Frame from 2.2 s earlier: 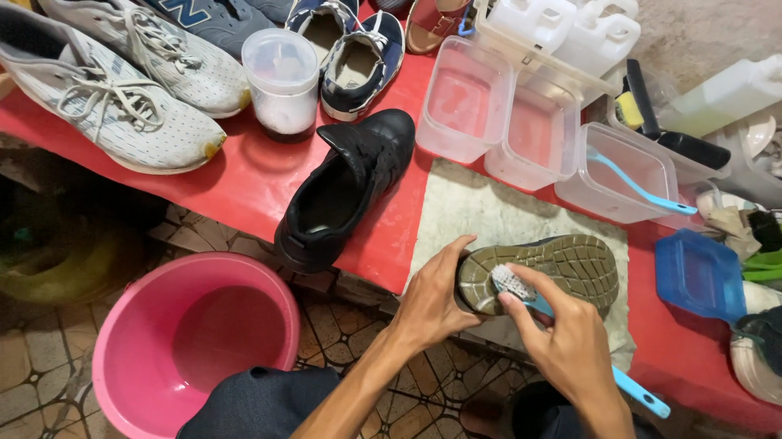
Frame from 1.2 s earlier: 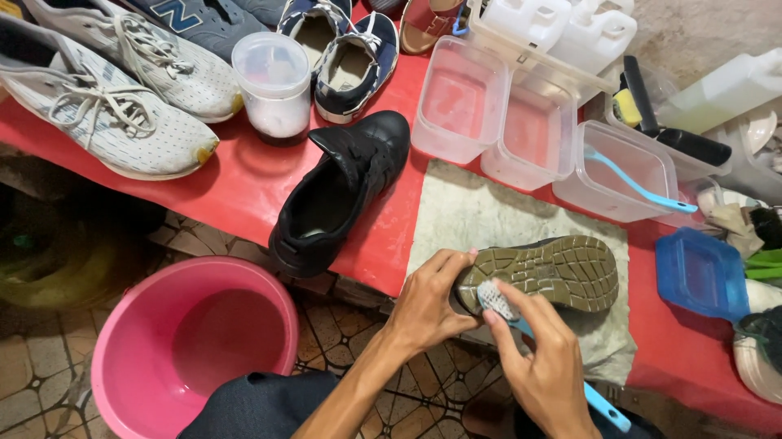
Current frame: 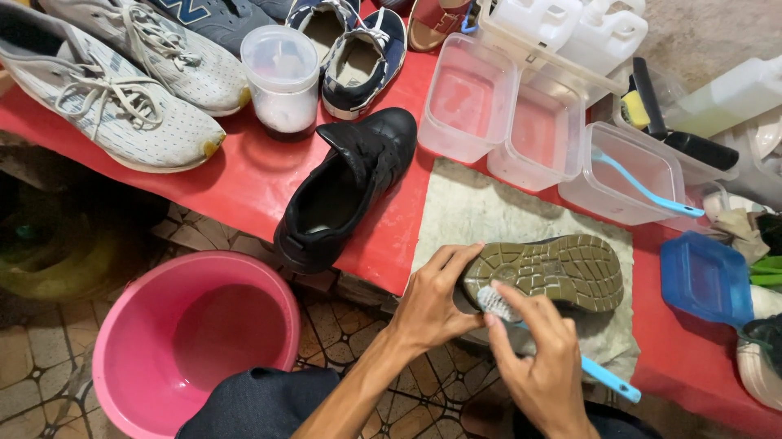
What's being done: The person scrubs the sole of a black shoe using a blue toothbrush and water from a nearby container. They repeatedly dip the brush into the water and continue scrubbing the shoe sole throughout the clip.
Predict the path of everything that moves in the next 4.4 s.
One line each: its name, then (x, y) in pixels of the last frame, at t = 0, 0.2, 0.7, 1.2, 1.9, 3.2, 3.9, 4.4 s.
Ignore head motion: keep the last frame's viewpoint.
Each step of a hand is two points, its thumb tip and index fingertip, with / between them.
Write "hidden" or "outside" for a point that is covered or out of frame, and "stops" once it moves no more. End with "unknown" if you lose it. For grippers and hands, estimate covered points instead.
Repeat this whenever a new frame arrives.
black shoe with olive-brown sole: (544, 271) (543, 271) (545, 273) (546, 274) (545, 273) (546, 271) (550, 283) (573, 283)
blue toothbrush with white bristles: (555, 341) (557, 341) (549, 350) (549, 355) (553, 351) (556, 318) (600, 354) (603, 361)
left hand: (503, 317)/(480, 242) (501, 315)/(482, 243) (503, 319)/(485, 246) (487, 311)/(484, 247) (502, 316)/(484, 247) (492, 306)/(490, 247) (492, 333)/(516, 253) (517, 335)/(524, 244)
right hand: (489, 321)/(492, 284) (493, 319)/(496, 281) (487, 326)/(491, 288) (485, 331)/(488, 294) (490, 327)/(495, 290) (483, 307)/(477, 274) (592, 353)/(607, 333) (586, 351)/(601, 332)

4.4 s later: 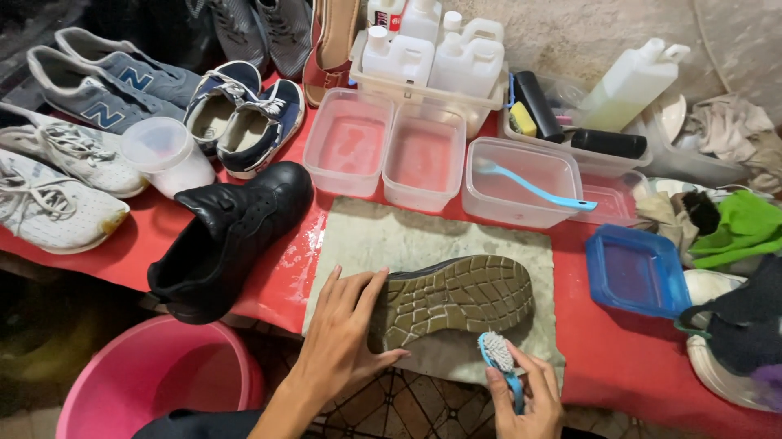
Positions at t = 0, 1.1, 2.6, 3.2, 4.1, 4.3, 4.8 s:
blue toothbrush with white bristles: (510, 378) (579, 216) (472, 333) (470, 337) (473, 349) (466, 350) (467, 353)
left hand: (408, 359)/(384, 268) (412, 360)/(387, 272) (399, 351)/(386, 268) (391, 348)/(383, 276) stops
right hand: (490, 369)/(507, 346) (534, 184)/(539, 161) (415, 302)/(430, 274) (413, 303)/(435, 276) (423, 308)/(438, 286) (412, 316)/(424, 289) (416, 310)/(431, 286)

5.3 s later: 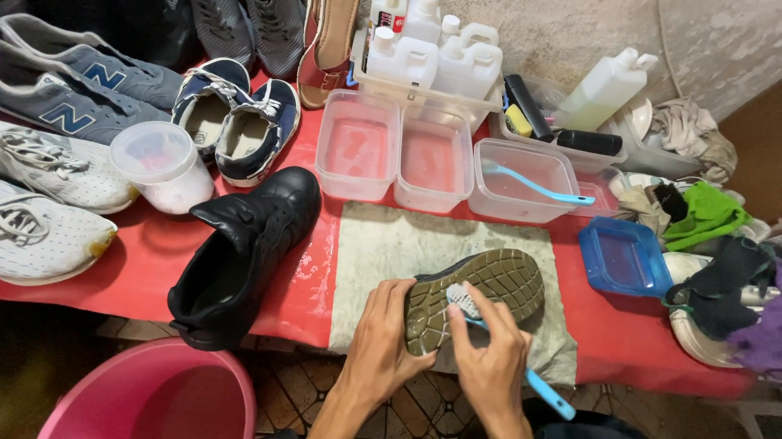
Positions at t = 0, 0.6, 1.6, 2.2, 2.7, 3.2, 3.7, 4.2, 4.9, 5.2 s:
blue toothbrush with white bristles: (507, 349) (494, 362) (505, 363) (505, 358) (508, 369) (492, 357) (505, 370) (501, 368) (515, 370) (510, 372)
left hand: (428, 353)/(416, 283) (430, 353)/(416, 284) (428, 353)/(415, 283) (429, 355)/(416, 284) (417, 363)/(417, 282) stops
right hand: (451, 309)/(464, 284) (437, 338)/(444, 305) (447, 328)/(459, 298) (454, 326)/(461, 294) (456, 358)/(458, 325) (434, 352)/(437, 317) (456, 353)/(458, 323) (450, 346)/(456, 313) (460, 339)/(471, 307) (453, 344)/(461, 310)

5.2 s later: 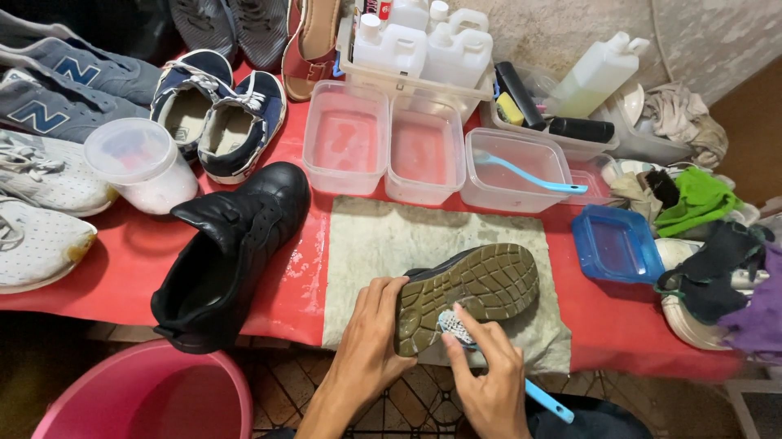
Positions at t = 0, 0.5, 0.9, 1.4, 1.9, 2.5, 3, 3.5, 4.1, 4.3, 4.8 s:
black shoe with olive-brown sole: (466, 291) (466, 291) (466, 292) (467, 290) (466, 289) (467, 290) (468, 294) (469, 292) (465, 293) (449, 290) (427, 299)
blue toothbrush with white bristles: (505, 365) (503, 361) (509, 364) (495, 372) (489, 372) (505, 366) (560, 230) (571, 193) (631, 191) (638, 215) (617, 204)
left hand: (410, 360)/(408, 281) (414, 362)/(408, 280) (416, 362)/(407, 279) (410, 359)/(409, 281) (411, 357)/(410, 279) (417, 365)/(409, 279) (419, 365)/(411, 278) (415, 360)/(412, 276) (425, 330)/(405, 281) (390, 312)/(388, 285) (357, 292)/(362, 297)
right hand: (447, 338)/(455, 304) (446, 339)/(452, 305) (457, 328)/(468, 298) (437, 351)/(446, 314) (441, 347)/(449, 316) (456, 326)/(468, 297) (524, 198)/(531, 184) (524, 168)/(527, 151) (608, 176)/(615, 161) (598, 184)/(603, 176) (567, 193)/(569, 178)

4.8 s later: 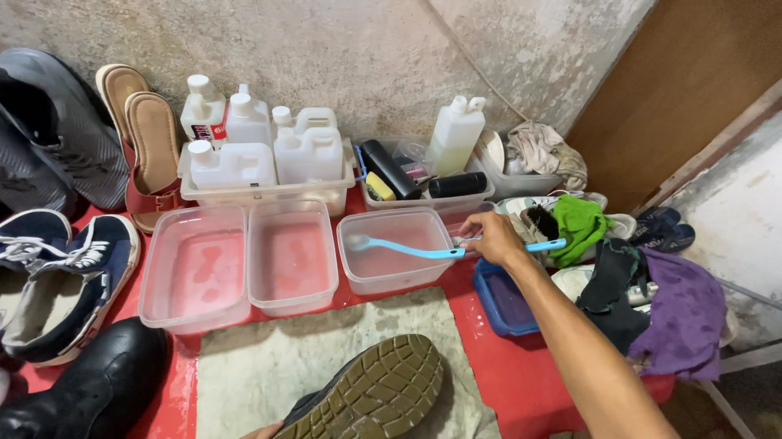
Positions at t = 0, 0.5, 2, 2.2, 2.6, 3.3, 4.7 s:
black shoe with olive-brown sole: (364, 395) (361, 395) (356, 402) (352, 404) stops
blue toothbrush with white bristles: (511, 248) (522, 238) outside (441, 432) (444, 429) (441, 401) (435, 398)
left hand: (280, 417)/(290, 418) outside/(286, 415) outside/(306, 410) outside/(305, 411) outside/(306, 410) outside/(305, 411) outside/(302, 408)
right hand: (464, 247)/(461, 233) (476, 220)/(476, 208) (361, 417)/(373, 383) (383, 396)/(395, 367) (372, 398)/(382, 364) (373, 384)/(380, 358) (380, 366)/(391, 343)

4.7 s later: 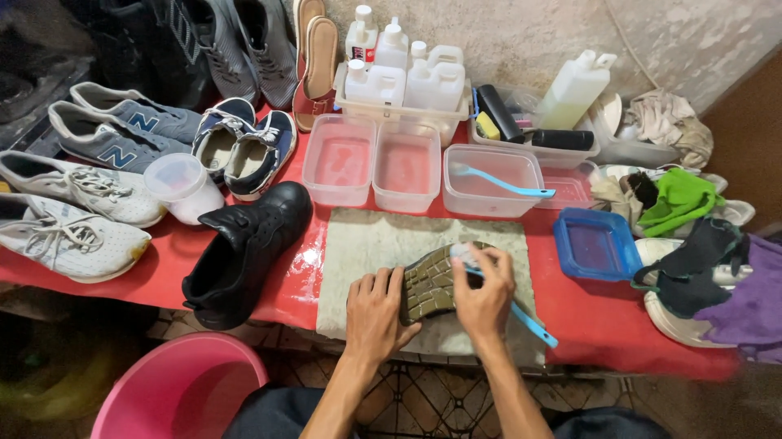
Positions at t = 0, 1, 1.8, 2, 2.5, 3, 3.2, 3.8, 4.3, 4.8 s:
blue toothbrush with white bristles: (502, 295) (504, 296) (496, 306) (488, 309) (499, 299) (515, 297) (510, 299) (520, 303) (491, 314) (495, 331)
right hand: (463, 260)/(476, 246) (457, 259)/(471, 242) (453, 282)/(464, 262) (442, 285)/(453, 264) (458, 278)/(470, 259) (480, 267)/(491, 254) (473, 269)/(485, 254) (480, 268)/(494, 260) (439, 285)/(451, 272) (454, 296)/(467, 283)

